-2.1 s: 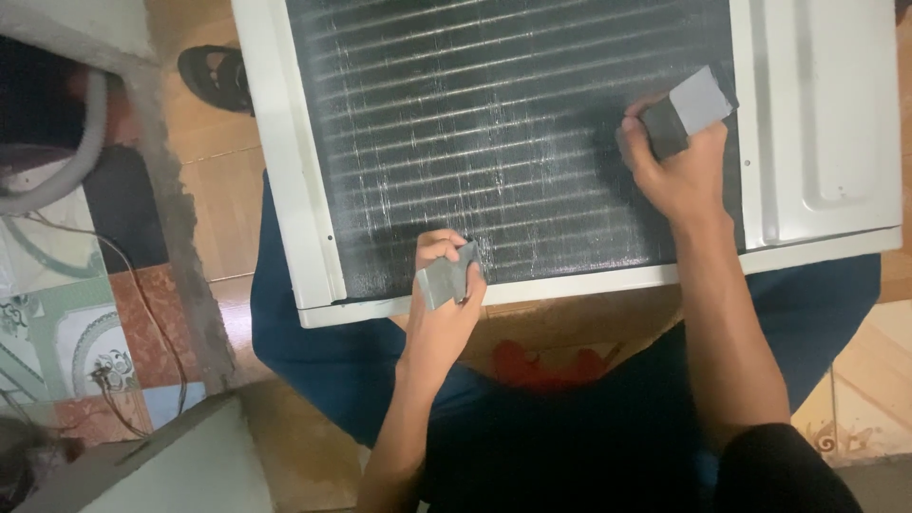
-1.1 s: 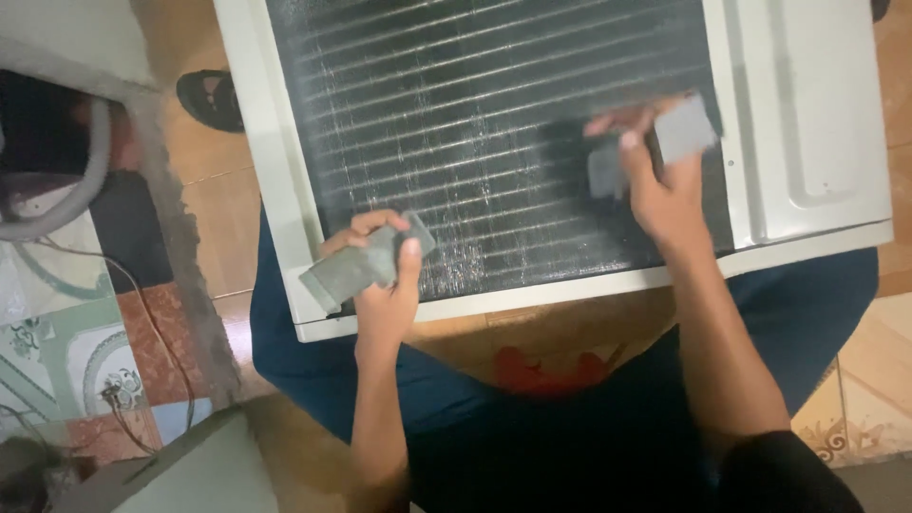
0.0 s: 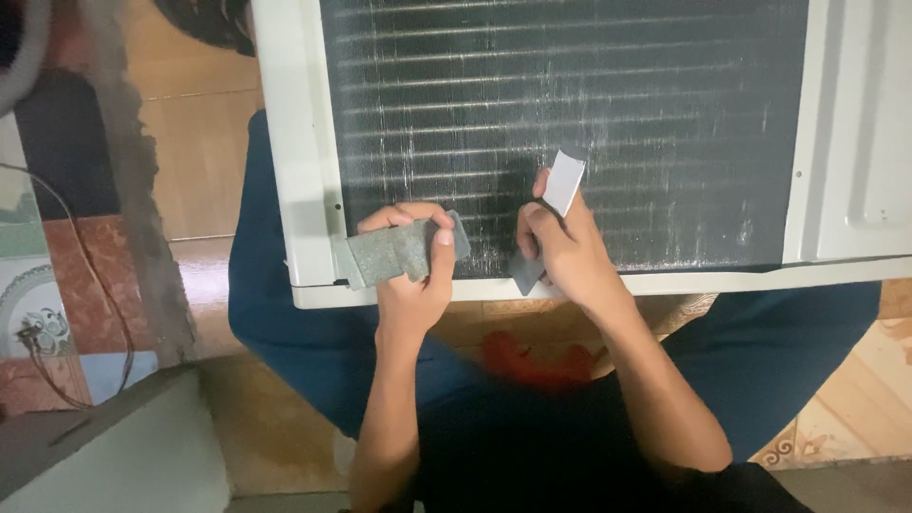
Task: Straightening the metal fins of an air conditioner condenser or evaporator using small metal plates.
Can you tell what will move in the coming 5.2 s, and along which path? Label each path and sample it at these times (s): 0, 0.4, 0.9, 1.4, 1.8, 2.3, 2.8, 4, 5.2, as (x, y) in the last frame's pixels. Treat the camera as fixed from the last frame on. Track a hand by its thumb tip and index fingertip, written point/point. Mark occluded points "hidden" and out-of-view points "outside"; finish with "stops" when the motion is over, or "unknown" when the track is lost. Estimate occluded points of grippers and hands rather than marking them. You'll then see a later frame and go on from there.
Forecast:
gray metal plate with whitish end: (549, 222) (553, 223) (550, 223) (548, 220) (545, 219) (551, 227) (606, 222) (547, 213) (571, 210)
right hand: (537, 204)/(531, 191) (542, 206)/(531, 194) (540, 207)/(529, 196) (537, 216)/(530, 190) (535, 220)/(525, 191) (539, 226)/(535, 202) (580, 216)/(582, 190) (536, 211)/(526, 183) (555, 205)/(542, 186)

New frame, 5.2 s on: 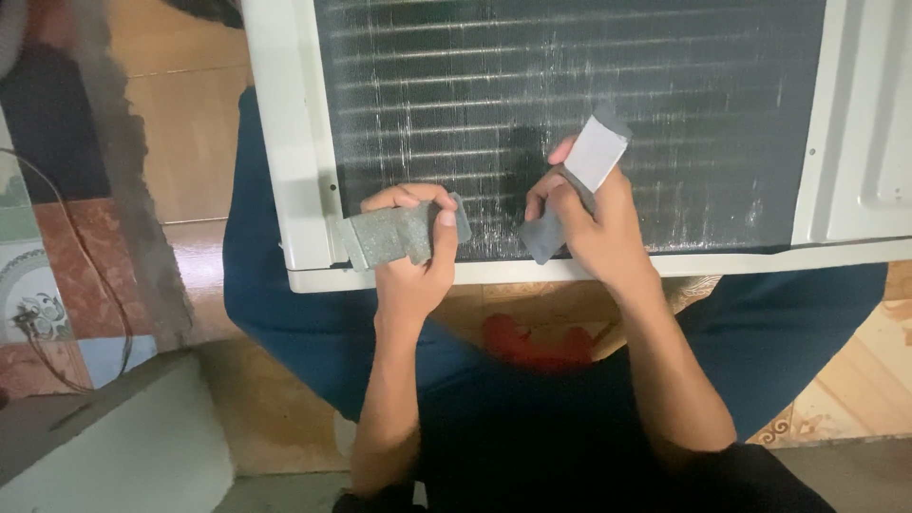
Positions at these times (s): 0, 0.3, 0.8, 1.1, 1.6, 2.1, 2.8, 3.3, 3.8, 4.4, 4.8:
gray metal plate with whitish end: (576, 185) (548, 184) (564, 194) (674, 177) (589, 191) (585, 182) (571, 172) (543, 136) (683, 126) (624, 199) (614, 212)
left hand: (449, 207)/(429, 211) (448, 207)/(431, 212) (449, 207)/(427, 212) (446, 209)/(426, 212) (448, 207)/(434, 213) (450, 205)/(434, 212) (448, 208)/(428, 211) (440, 210)/(413, 197) (438, 214)/(407, 203) (448, 211)/(425, 214) (452, 212)/(437, 206)
right hand: (558, 180)/(546, 160) (534, 184)/(522, 158) (542, 179)/(535, 170) (650, 150)/(689, 145) (568, 175)/(567, 165) (563, 169)/(559, 155) (551, 171)/(555, 141) (530, 142)/(524, 106) (639, 139)/(662, 93) (592, 190)/(598, 171) (645, 200)/(630, 204)

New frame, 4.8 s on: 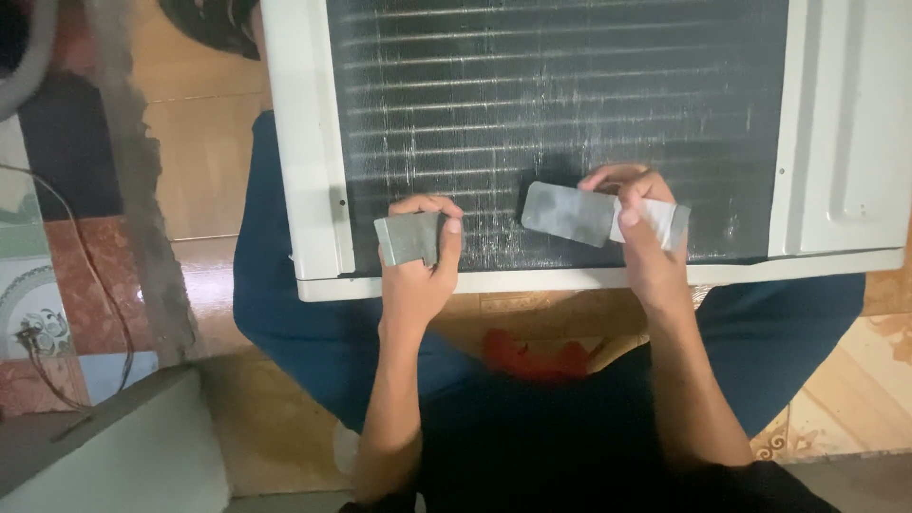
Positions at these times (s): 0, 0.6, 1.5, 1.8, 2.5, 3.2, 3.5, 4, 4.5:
greenish-gray metal plate: (416, 238) (431, 232) (423, 229) (402, 224) (408, 220) (459, 136) (443, 120) (405, 77) (423, 152)
gray metal plate with whitish end: (604, 218) (598, 244) (637, 250) (660, 243) (654, 235) stops
left hand: (456, 220)/(441, 214) (468, 222)/(466, 201) (439, 220)/(447, 203) (409, 210)/(419, 186) (414, 206)/(424, 176) (473, 150)/(486, 111) (456, 130)/(459, 88) (435, 89)/(407, 19) (430, 144)/(429, 91)
right hand: (632, 206)/(620, 212) (558, 239)/(586, 244) (595, 240)/(608, 237) (616, 228)/(653, 196) (623, 214)/(651, 177) (620, 219)/(640, 187) (620, 220)/(637, 190) (615, 241)/(649, 192) (608, 222)/(630, 192)

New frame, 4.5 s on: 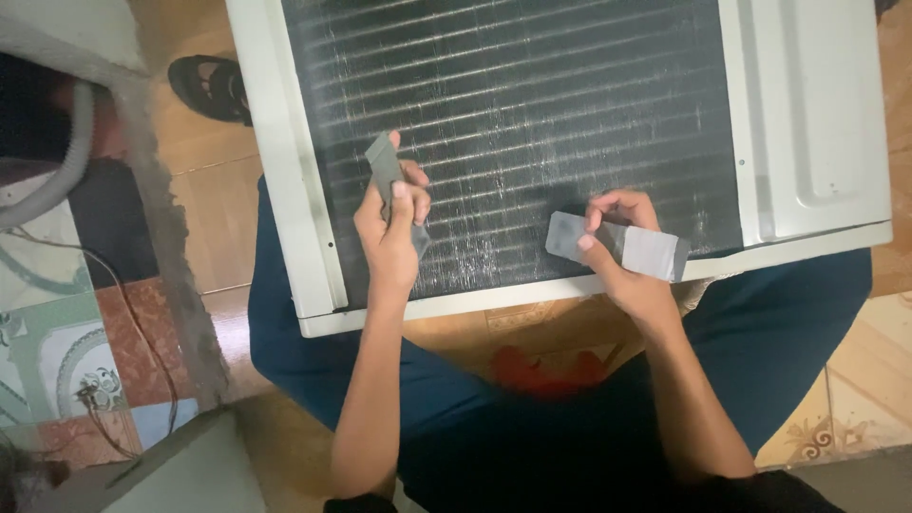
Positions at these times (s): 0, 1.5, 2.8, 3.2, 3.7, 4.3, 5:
greenish-gray metal plate: (395, 190) (399, 165) (406, 136) (343, 162) (340, 249) (374, 238) (374, 245)
gray metal plate with whitish end: (617, 247) (616, 246) (619, 245) (619, 249) (605, 259) (631, 230) (649, 230)
left hand: (399, 182)/(394, 137) (410, 160)/(437, 155) (415, 134)/(430, 124) (340, 156)/(331, 100) (379, 282)/(356, 259) (427, 220)/(399, 211) (437, 227)/(403, 213)
right hand: (575, 234)/(592, 204) (581, 233)/(595, 205) (581, 230)/(594, 204) (588, 234)/(597, 207) (572, 241)/(553, 248) (580, 244)/(588, 211) (603, 227)/(606, 214)

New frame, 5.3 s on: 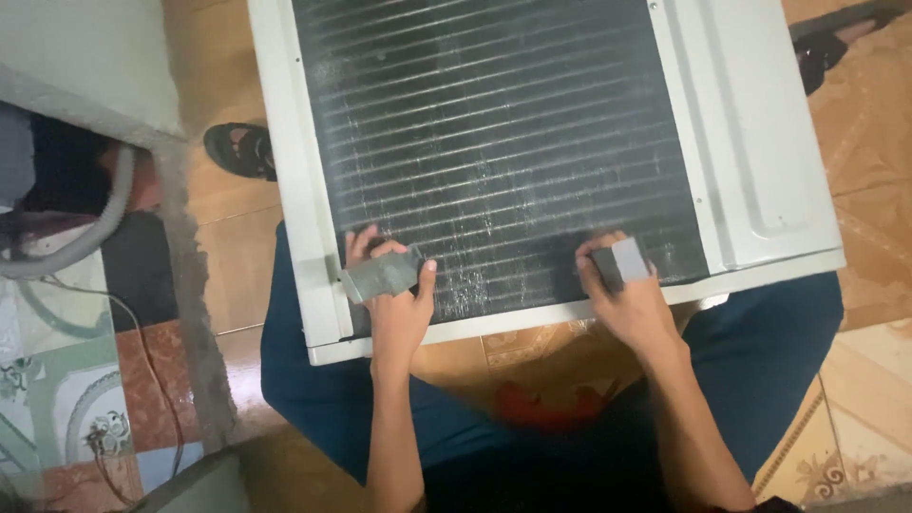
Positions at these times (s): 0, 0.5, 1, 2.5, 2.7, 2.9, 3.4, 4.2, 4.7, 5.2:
gray metal plate with whitish end: (614, 265) (620, 264) (609, 272) (656, 191) (646, 196) (636, 195) (612, 204) (616, 203) (623, 204) (600, 212)
right hand: (580, 262)/(575, 260) (582, 267)/(582, 260) (577, 260)/(581, 256) (616, 186)/(627, 170) (607, 192)/(612, 180) (599, 187)/(602, 174) (575, 194)/(577, 178) (587, 190)/(592, 180) (590, 188)/(597, 178) (571, 191)/(574, 183)

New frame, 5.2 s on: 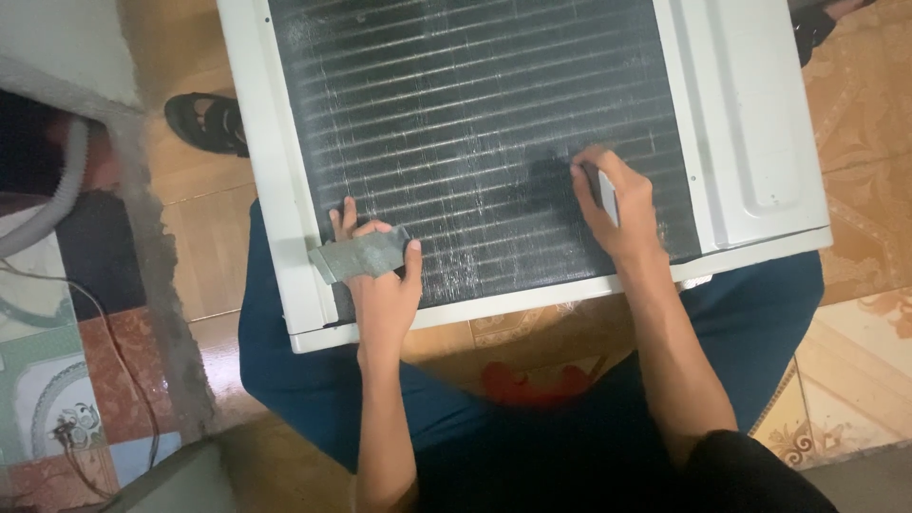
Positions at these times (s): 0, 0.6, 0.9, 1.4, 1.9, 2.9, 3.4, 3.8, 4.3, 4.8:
greenish-gray metal plate: (361, 255) (360, 256) (361, 255) (364, 254) (366, 254) (370, 255) (370, 255) (370, 256) (352, 279) (305, 292)
gray metal plate with whitish end: (600, 190) (620, 185) (612, 186) (610, 186) (530, 189) (520, 198) (493, 140) (541, 120) (602, 161) (578, 147)
left hand: (417, 239)/(389, 229) (417, 240)/(391, 231) (417, 239)/(391, 230) (418, 240)/(392, 231) (419, 241)/(394, 233) (423, 242)/(398, 233) (423, 241)/(399, 232) (418, 246)/(399, 230) (354, 270)/(397, 308) (307, 268)/(310, 241)
right hand: (569, 168)/(573, 159) (586, 165)/(594, 158) (575, 164)/(585, 158) (566, 179)/(579, 168) (506, 196)/(499, 193) (503, 205)/(496, 202) (483, 145)/(479, 132) (512, 132)/(528, 102) (582, 140)/(591, 147) (535, 159)/(549, 131)

